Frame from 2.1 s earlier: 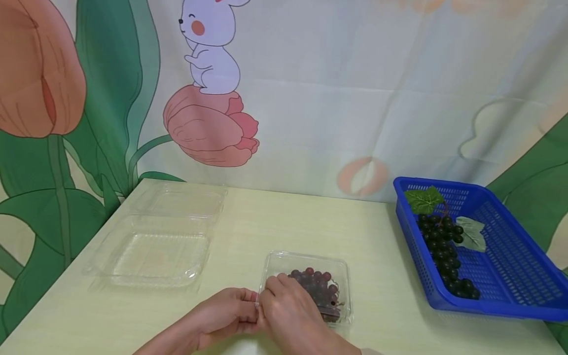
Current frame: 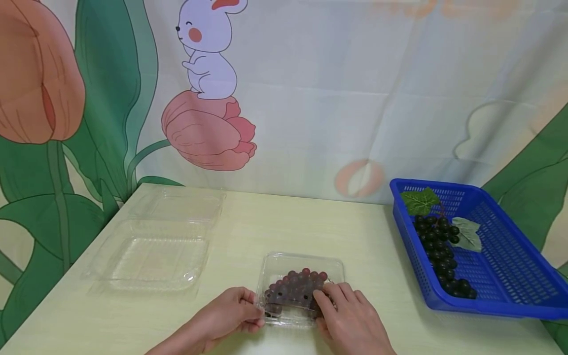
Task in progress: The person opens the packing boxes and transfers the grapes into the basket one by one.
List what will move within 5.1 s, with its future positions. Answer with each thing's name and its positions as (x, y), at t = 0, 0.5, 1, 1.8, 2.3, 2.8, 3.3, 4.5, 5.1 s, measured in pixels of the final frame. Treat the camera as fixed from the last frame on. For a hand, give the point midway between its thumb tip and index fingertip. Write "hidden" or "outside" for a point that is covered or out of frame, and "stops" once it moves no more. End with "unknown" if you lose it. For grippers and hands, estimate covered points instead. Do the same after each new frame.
left hand: (258, 294) (258, 293) (259, 293) (278, 304) (297, 310) (305, 317) (305, 313) (301, 316) (294, 311)

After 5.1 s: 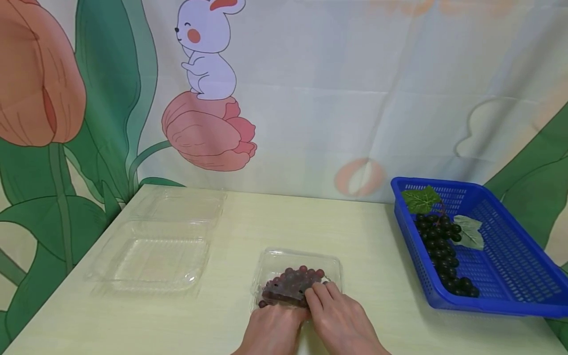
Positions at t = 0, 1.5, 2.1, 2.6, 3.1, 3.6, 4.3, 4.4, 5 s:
clear plastic clamshell box: (297, 285) (299, 284) (300, 277) (300, 271) (300, 267) (300, 266) (300, 266) (300, 267) (300, 272)
right hand: (303, 289) (326, 250) (327, 228) (326, 214) (326, 205) (325, 200) (324, 214) (323, 216) (319, 229)

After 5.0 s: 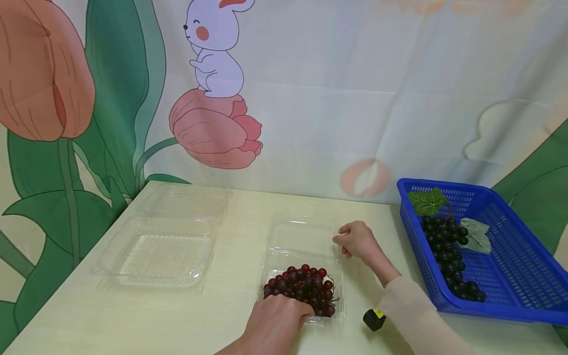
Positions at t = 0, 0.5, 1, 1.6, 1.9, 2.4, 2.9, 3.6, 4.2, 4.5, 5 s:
left hand: (300, 304) (302, 305) (300, 305) (300, 304) (296, 292) (283, 277) (264, 258) (260, 259) stops

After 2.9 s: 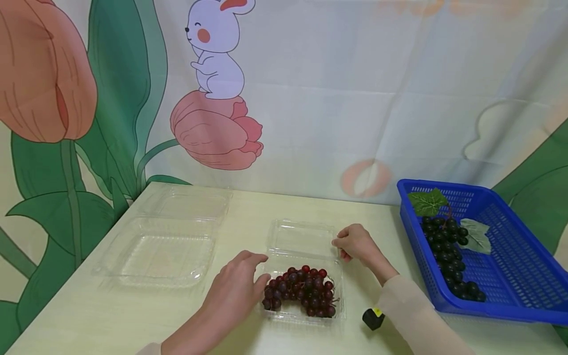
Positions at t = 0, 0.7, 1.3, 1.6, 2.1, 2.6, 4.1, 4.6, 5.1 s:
right hand: (322, 237) (323, 238) (323, 239) (323, 238) (326, 230) (327, 235) (320, 285) (323, 290) (327, 286)

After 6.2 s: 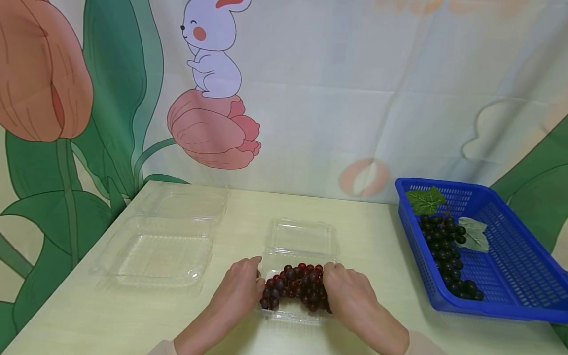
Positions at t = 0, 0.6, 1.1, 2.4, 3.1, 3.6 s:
bunch of red grapes: (300, 284) (300, 283) (301, 282) (316, 270) (326, 247) (354, 236)
right hand: (324, 275) (329, 274) (330, 270) (319, 237) (331, 216) (360, 205)

